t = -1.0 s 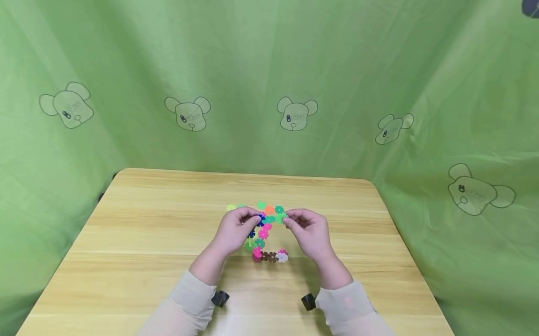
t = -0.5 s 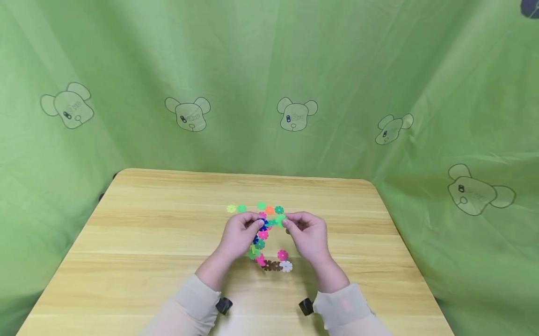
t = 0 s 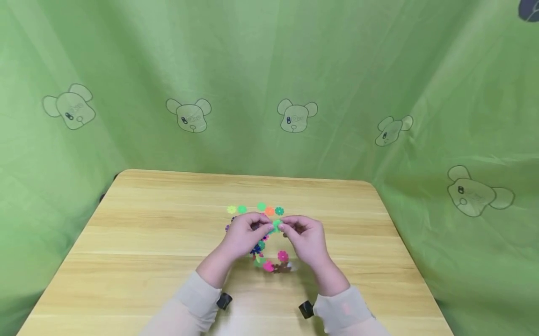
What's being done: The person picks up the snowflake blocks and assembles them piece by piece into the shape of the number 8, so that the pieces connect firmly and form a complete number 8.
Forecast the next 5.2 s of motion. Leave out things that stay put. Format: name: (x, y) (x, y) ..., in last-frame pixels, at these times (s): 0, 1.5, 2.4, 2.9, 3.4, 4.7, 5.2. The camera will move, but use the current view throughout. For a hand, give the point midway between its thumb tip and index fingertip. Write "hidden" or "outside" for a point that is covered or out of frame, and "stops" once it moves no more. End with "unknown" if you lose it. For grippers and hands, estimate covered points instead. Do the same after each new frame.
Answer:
multicolored snowflake block assembly: (261, 254) (265, 256) (266, 268) (268, 272) (265, 273) (267, 252) (266, 238)
light green snowflake block: (276, 226) (270, 223) (270, 229) (269, 233) (269, 233) (259, 224) (254, 214)
pink snowflake block: (283, 256) (283, 219) (281, 228) (281, 232) (280, 231) hidden (261, 204)
left hand: (285, 225) (278, 222) (281, 228) (281, 231) (281, 231) (275, 215) (267, 206)
right hand: (292, 222) (299, 216) (293, 227) (294, 231) (292, 230) (287, 233) (270, 257)

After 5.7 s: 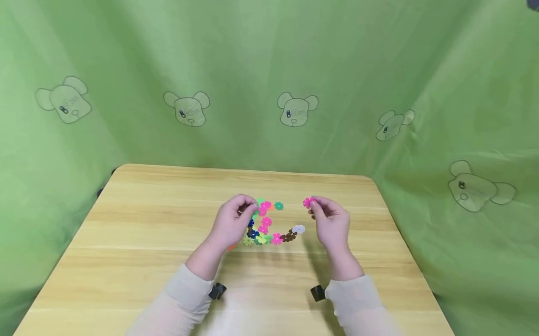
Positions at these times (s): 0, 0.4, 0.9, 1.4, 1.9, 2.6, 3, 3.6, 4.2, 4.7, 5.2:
multicolored snowflake block assembly: (267, 231) (267, 234) (268, 245) (260, 234) (260, 232) (268, 243) (267, 248) (267, 253) (262, 238) stops
light green snowflake block: hidden hidden hidden (242, 221) (238, 219) (249, 229) (250, 233) (250, 235) hidden hidden hidden
pink snowflake block: (265, 206) (271, 214) (270, 219) hidden hidden hidden hidden hidden hidden hidden hidden
pink snowflake block: (271, 233) (283, 211) (279, 216) (250, 204) (244, 199) (260, 212) (260, 215) (262, 217) (249, 213) stops
dark green snowflake block: (260, 239) (260, 239) (260, 239) (260, 239) (269, 228) (282, 212) (275, 215) (273, 222) (259, 213) stops
pink snowflake block: (267, 221) (267, 221) (267, 221) (267, 221) (267, 221) (267, 221) (267, 221) (267, 221) (267, 221) (267, 221) (269, 234)
left hand: (271, 206) (277, 212) (282, 215) (261, 202) (254, 198) (270, 210) (272, 214) (275, 217) (264, 209) stops

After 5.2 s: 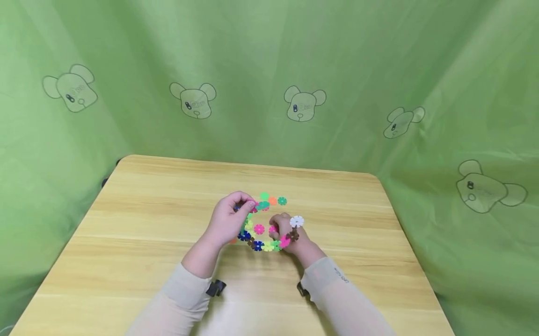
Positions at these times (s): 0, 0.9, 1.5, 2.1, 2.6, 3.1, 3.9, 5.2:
light green snowflake block: hidden hidden hidden hidden hidden (242, 229) (243, 228) (250, 243)
pink snowflake block: hidden hidden hidden hidden hidden hidden (247, 216) (256, 225)
dark green snowflake block: (264, 205) (270, 209) (271, 210) (271, 212) (269, 212) (254, 208) (252, 207) hidden
pink snowflake block: (273, 230) (288, 206) (284, 208) (282, 211) (278, 209) (261, 203) (257, 199) (268, 207)
pink snowflake block: (259, 229) (259, 229) (259, 229) (259, 229) (259, 229) (259, 229) (269, 223) (279, 208)
left hand: (268, 203) (276, 207) (276, 208) (277, 209) (277, 208) (267, 199) (264, 197) (280, 207)
right hand: (283, 228) (304, 204) (298, 207) (296, 209) (291, 210) (303, 205) (284, 221) (292, 211)

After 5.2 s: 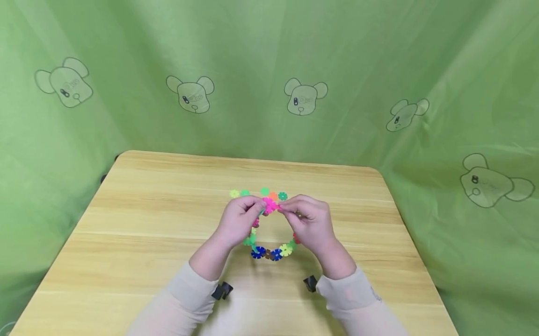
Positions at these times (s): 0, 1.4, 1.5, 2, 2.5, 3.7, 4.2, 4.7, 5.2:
multicolored snowflake block assembly: (272, 232) (272, 227) (271, 227) (272, 229) (274, 232) (285, 210) (276, 195) (279, 189) (265, 188)
light green snowflake block: (250, 240) (249, 236) (249, 236) (250, 238) (253, 243) (260, 207) (250, 203) (251, 185) (247, 172)
pink snowflake block: (256, 222) hidden hidden hidden hidden (266, 199) (251, 194) (257, 177) (255, 168)
pink snowflake block: hidden hidden hidden hidden hidden (270, 190) (252, 184) (262, 168) (263, 163)
dark green snowflake block: hidden hidden hidden hidden hidden (282, 187) (262, 178) (274, 166) (272, 167)
pink snowflake block: (269, 205) (265, 203) (265, 203) (265, 204) (264, 203) (292, 183) (270, 171) (286, 163) (281, 170)
pink snowflake block: (280, 207) (276, 204) (275, 204) (274, 208) (275, 207) (302, 190) (282, 172) (295, 170) (286, 177)
left hand: (281, 204) (277, 201) (276, 201) (280, 205) (283, 205) (287, 227) (279, 215) (274, 203) (281, 213)
right hand: (293, 208) (302, 209) (302, 209) (301, 211) (300, 209) (323, 193) (299, 208) (303, 214) (285, 219)

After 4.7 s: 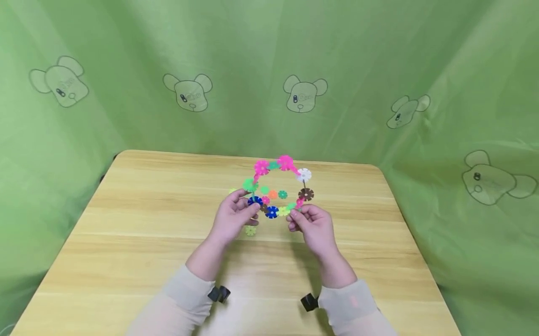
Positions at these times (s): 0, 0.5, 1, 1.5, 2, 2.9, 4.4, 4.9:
multicolored snowflake block assembly: (279, 189) (265, 187) (244, 178) (244, 178) (247, 179) (254, 183) (258, 186) (268, 193)
light green snowflake block: (250, 185) (247, 172) (222, 164) (222, 163) (225, 164) (238, 164) (252, 160) (257, 178)
pink snowflake block: (256, 176) (254, 167) (230, 157) (230, 158) (233, 158) (247, 161) (263, 160) (268, 172)
pink snowflake block: (262, 167) (262, 162) (238, 152) (238, 152) (242, 153) (256, 158) (273, 161) (277, 169)
dark green snowflake block: (274, 165) (272, 166) (248, 153) (248, 154) (252, 155) (266, 163) (279, 169) (283, 171)
pink snowflake block: (286, 162) (281, 169) (258, 154) (258, 154) (262, 156) (275, 166) (284, 178) (291, 176)
pink snowflake block: (295, 170) (286, 177) (263, 162) (263, 163) (267, 163) (278, 174) (282, 188) (293, 184)
pink snowflake block: (265, 200) (265, 200) (265, 200) (268, 207) (272, 214) (282, 198) (272, 211) (289, 205)
left hand: (274, 203) (282, 213) (263, 202) (262, 200) (263, 201) (263, 204) (272, 205) unknown
right hand: (304, 213) (285, 219) (288, 211) (277, 200) (286, 209) (298, 196) (287, 211) (304, 206)

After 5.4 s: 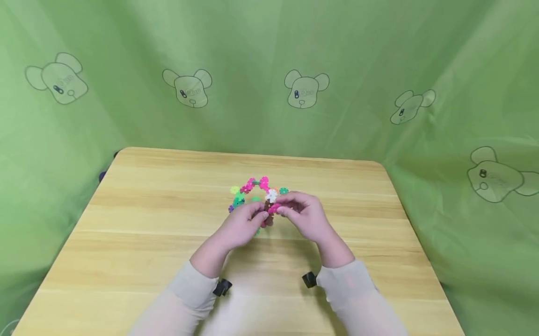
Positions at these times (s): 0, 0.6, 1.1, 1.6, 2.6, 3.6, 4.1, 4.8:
multicolored snowflake block assembly: (253, 201) (237, 201) (241, 200) (243, 201) (243, 202) (236, 203) stops
light green snowflake block: (238, 198) (214, 203) (218, 200) (221, 198) (221, 196) (212, 197) (211, 197) (212, 202)
pink snowflake block: (244, 189) (217, 196) (221, 193) (224, 192) (226, 189) (217, 191) (216, 190) (217, 194)
pink snowflake block: (251, 183) (220, 187) (225, 184) (229, 183) (232, 183) (224, 183) stops
dark green snowflake block: (258, 183) (229, 184) (234, 182) (239, 182) (242, 183) (233, 183) stops
pink snowflake block: (264, 182) (238, 181) (243, 180) (248, 181) (252, 183) (243, 182) stops
pink snowflake block: (267, 189) (247, 185) (251, 185) (256, 188) (259, 191) (249, 190) stops
pink snowflake block: (275, 208) (266, 200) (268, 201) (273, 206) (274, 211) (266, 210) (266, 208) (264, 204)
dark green snowflake block: (284, 190) (284, 190) (286, 194) (286, 192) (284, 203) (273, 203) stops
orange snowflake block: (274, 192) (274, 192) (274, 192) (274, 192) (274, 192) (274, 192) (277, 193) (286, 200)
left hand: (282, 213) (276, 209) (277, 209) (280, 213) (280, 214) (271, 213) stops
right hand: (292, 202) (299, 188) (298, 194) (300, 190) (297, 198) (296, 189) (294, 195) (299, 197)

